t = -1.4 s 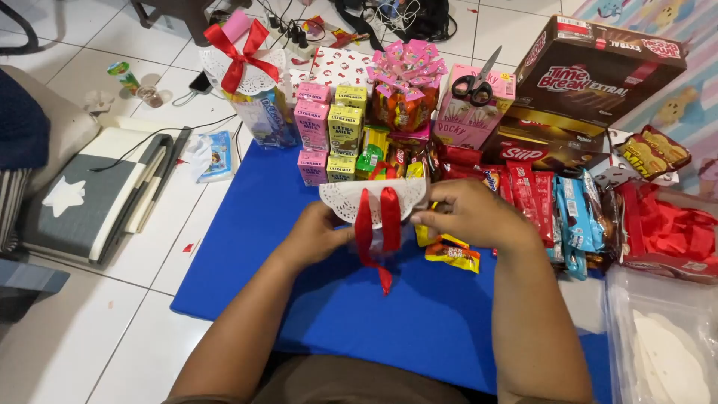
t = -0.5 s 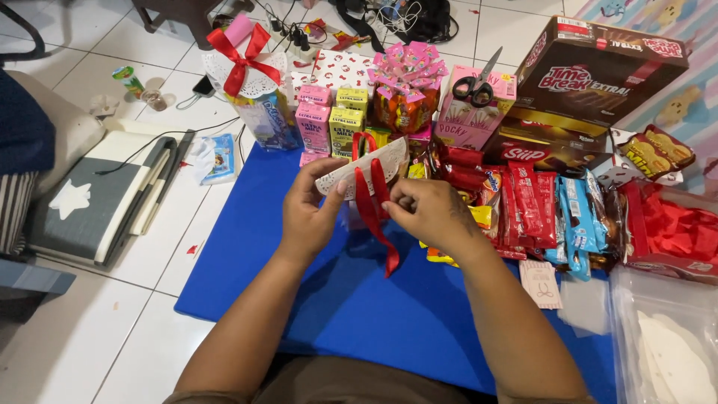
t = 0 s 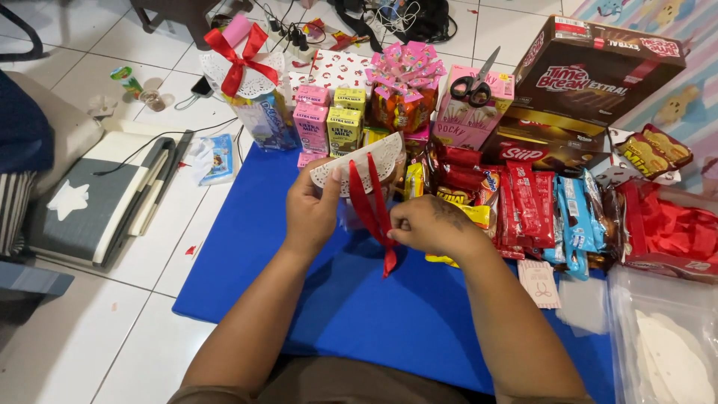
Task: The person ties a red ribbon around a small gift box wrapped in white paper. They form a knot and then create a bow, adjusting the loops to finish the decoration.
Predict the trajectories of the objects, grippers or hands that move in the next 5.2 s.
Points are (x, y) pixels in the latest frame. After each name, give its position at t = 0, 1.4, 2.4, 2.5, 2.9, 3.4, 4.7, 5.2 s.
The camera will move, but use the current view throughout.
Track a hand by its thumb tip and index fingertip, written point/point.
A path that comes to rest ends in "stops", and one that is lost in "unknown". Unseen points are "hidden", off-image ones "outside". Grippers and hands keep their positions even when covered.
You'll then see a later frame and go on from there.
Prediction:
clear gift bag with white doily top: (361, 180) (379, 220) (368, 184) stops
red satin ribbon: (370, 202) (384, 246) (376, 211) (376, 210) (372, 216) (373, 217) (370, 217) (365, 217)
left hand: (338, 171)/(341, 161) (392, 221)/(389, 218) (353, 215)/(318, 200) (370, 225)/(346, 212) (360, 240)/(362, 236) (379, 232)/(379, 233) (375, 223)/(376, 234) (366, 221)/(365, 226)
right hand: (396, 230)/(404, 235) (413, 197)/(406, 185) (398, 222)/(403, 220) (399, 224)/(400, 222) (403, 222)/(398, 218) (389, 233)/(386, 241) (391, 215)/(373, 212) (390, 223)/(378, 219)

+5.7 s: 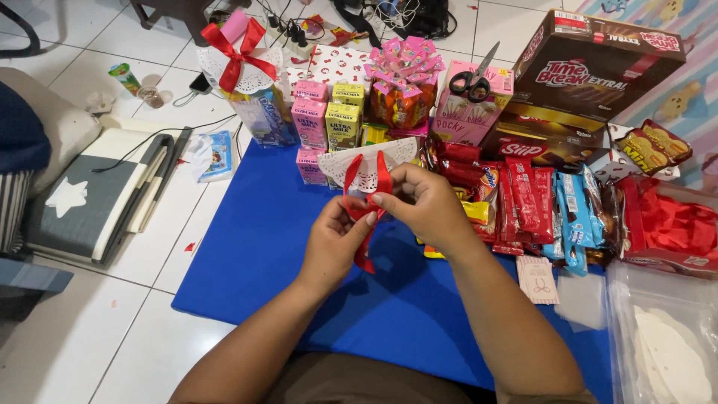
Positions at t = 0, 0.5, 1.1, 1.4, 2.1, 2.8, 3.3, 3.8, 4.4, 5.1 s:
red satin ribbon: (365, 206) (364, 199) (362, 194) (368, 197) (374, 199) (363, 157) (366, 169) (367, 173) (369, 159) (366, 161)
left hand: (373, 216)/(366, 208) (370, 204)/(370, 201) (374, 204)/(374, 203) (368, 203)/(370, 206) (378, 213)/(376, 200) (364, 224)/(365, 233) (369, 224)/(369, 227) (369, 223)/(368, 224) (373, 229)/(368, 232) (374, 223)/(375, 225)
right hand: (374, 197)/(379, 190) (386, 195)/(385, 163) (375, 195)/(377, 183) (385, 216)/(383, 203) (399, 183)/(399, 170) (378, 63)/(355, 57) (360, 124)/(348, 119) (375, 149)/(356, 136) (382, 109)/(371, 101) (371, 119)/(357, 110)

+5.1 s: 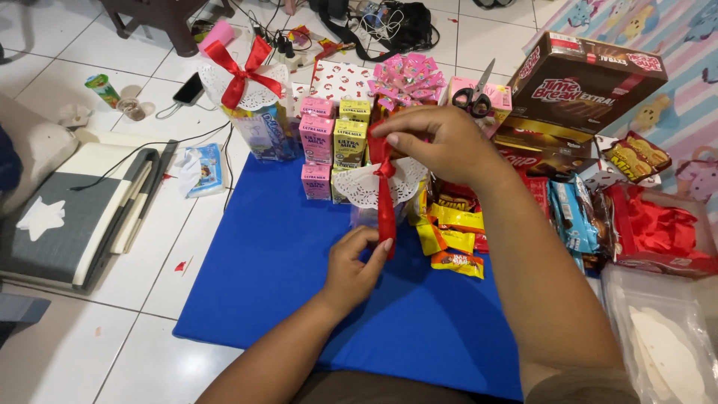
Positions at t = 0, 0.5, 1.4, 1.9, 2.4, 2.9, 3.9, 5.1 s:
left hand: (390, 240)/(391, 242) (384, 235)/(387, 239) (397, 239)/(395, 246) (398, 237)/(393, 226) (403, 221)/(395, 220) (407, 195)/(377, 187) (385, 187)/(384, 178) (385, 210)/(383, 200)
right hand: (391, 139)/(376, 131) (389, 155)/(378, 154) (401, 145)/(387, 136) (392, 145)/(381, 134) (384, 160)/(378, 136) (389, 154)/(383, 139) (393, 150)/(387, 135) (413, 137)/(412, 128)

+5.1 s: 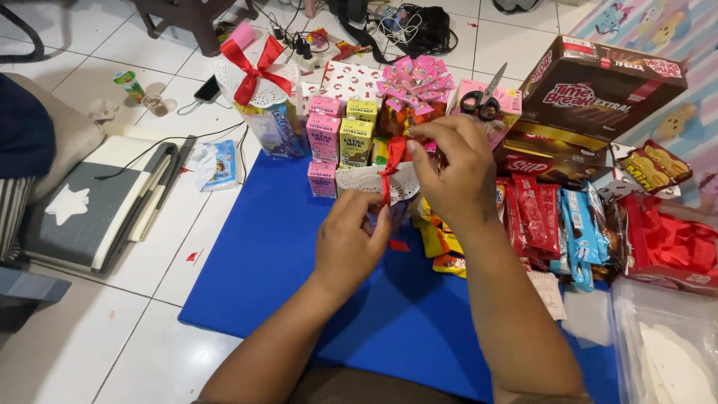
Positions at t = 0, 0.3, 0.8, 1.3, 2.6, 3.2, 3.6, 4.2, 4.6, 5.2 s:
red satin ribbon: (390, 169) (388, 180) (393, 180) (394, 191) (400, 186) (405, 186) (405, 181) (405, 170) (399, 177) (392, 185)
left hand: (384, 210)/(382, 201) (393, 216)/(380, 196) (391, 216)/(383, 190) (383, 213)/(377, 187) (393, 177)/(395, 180) (392, 183)/(393, 179) (393, 182)/(396, 176) (400, 181)/(397, 178) (402, 221)/(395, 212) (382, 211)/(379, 183)
right hand: (414, 139)/(413, 131) (423, 174)/(417, 166) (404, 203)/(390, 193) (396, 199)/(390, 177) (411, 190)/(405, 174) (395, 201)/(405, 175) (412, 190)/(406, 179) (403, 187)/(408, 171) (411, 181)/(407, 174) (418, 179)/(408, 171)

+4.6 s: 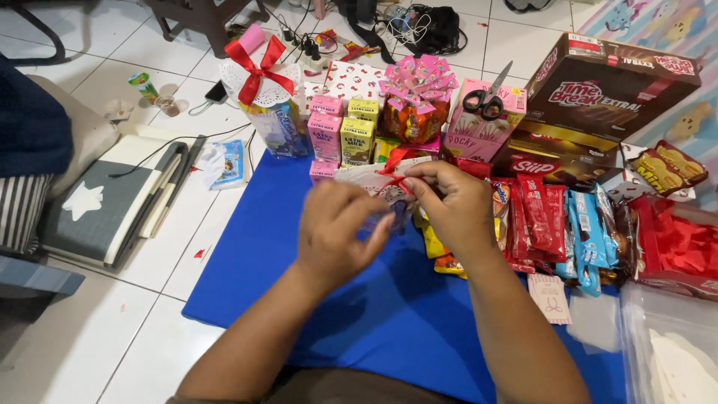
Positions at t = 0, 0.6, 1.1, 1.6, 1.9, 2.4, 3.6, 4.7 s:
left hand: (395, 218)/(388, 209) (377, 209)/(374, 181) (389, 200)/(399, 199) (383, 183)/(394, 204) (387, 181)/(391, 196) (391, 180)/(392, 190) (390, 189)/(399, 194) (389, 184)/(397, 199)
right hand: (407, 179)/(403, 172) (413, 177)/(403, 168) (413, 180)/(402, 167) (411, 182)/(401, 166) (416, 181)/(401, 167) (425, 154)/(407, 132) (381, 149)/(372, 140) (428, 186)/(431, 169)

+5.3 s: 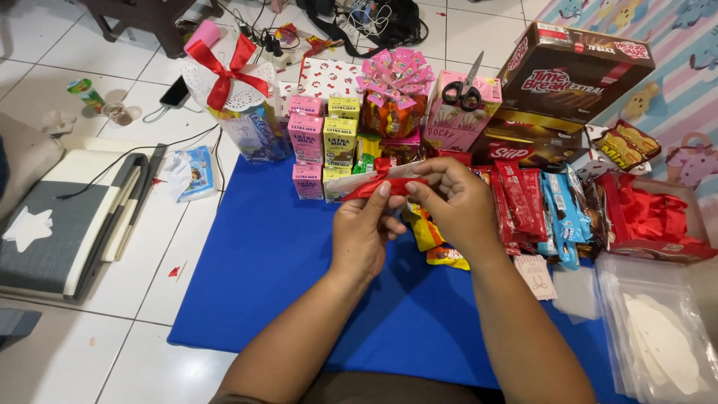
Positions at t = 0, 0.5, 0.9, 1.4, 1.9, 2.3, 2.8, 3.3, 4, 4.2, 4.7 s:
left hand: (387, 184)/(391, 194) (387, 186)/(391, 192) (387, 186)/(389, 191) (386, 187)/(388, 189) (387, 187)/(390, 187) (386, 184)/(389, 184) (387, 180)/(389, 181) (375, 184)/(386, 184) (387, 184)/(390, 179) (386, 187)/(389, 182) (384, 175)/(386, 170)
right hand: (409, 185)/(413, 167) (426, 147)/(425, 137) (385, 156)/(361, 123) (378, 152)/(366, 105) (376, 148)/(367, 109) (399, 170)/(392, 126) (398, 246)/(389, 231) (409, 251)/(400, 253) (409, 175)/(400, 161) (383, 175)/(374, 162) (381, 158)/(371, 156)

